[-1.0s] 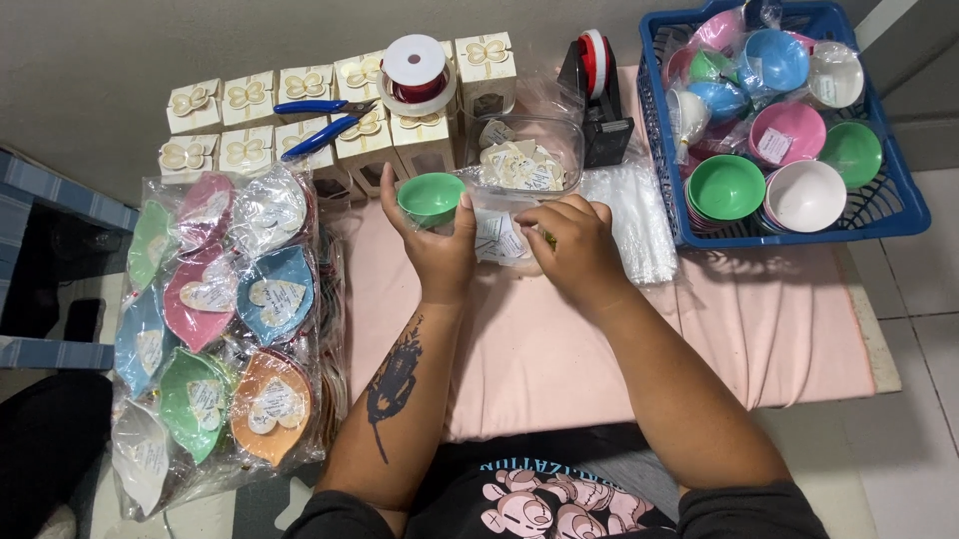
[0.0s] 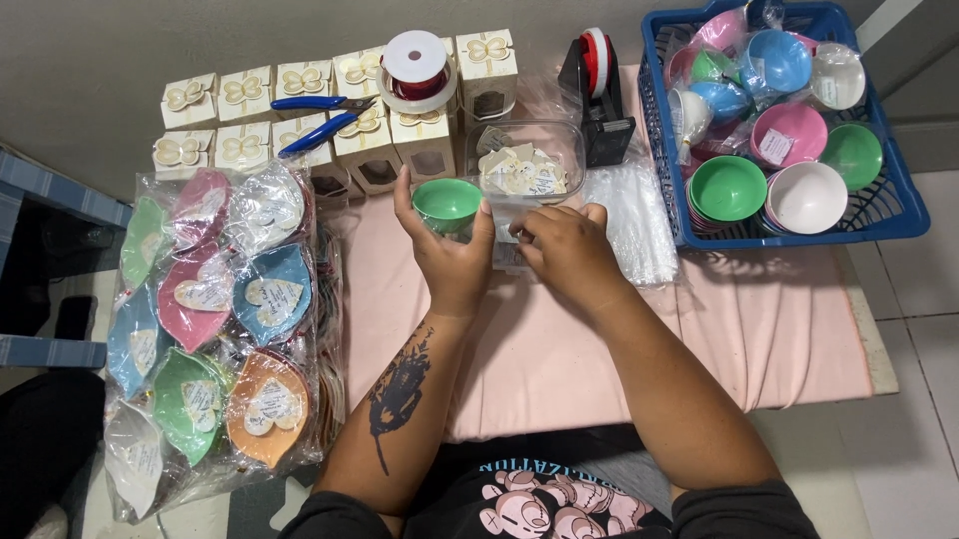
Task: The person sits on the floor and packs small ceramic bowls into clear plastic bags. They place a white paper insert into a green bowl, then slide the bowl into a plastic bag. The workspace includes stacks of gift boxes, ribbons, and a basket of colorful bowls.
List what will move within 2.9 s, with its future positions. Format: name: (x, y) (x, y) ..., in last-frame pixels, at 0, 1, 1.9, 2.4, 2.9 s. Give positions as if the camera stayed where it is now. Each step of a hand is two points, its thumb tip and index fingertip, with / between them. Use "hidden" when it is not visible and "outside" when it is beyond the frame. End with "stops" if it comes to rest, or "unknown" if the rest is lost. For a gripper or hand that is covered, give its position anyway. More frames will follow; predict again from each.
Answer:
green bowl in clear plastic bag: (447, 205) (457, 201) (482, 207) (508, 207) (514, 205)
small white paper insert: hidden (560, 190) (538, 205) (560, 192) (565, 190)
left hand: (485, 204)/(398, 168) (501, 219)/(390, 164) (515, 235)/(424, 162) (523, 237)/(449, 157) (502, 213)/(455, 157)
right hand: (522, 245)/(523, 238) (577, 191)/(574, 190) (568, 202)/(555, 202) (565, 189)/(565, 186) (575, 187)/(574, 182)

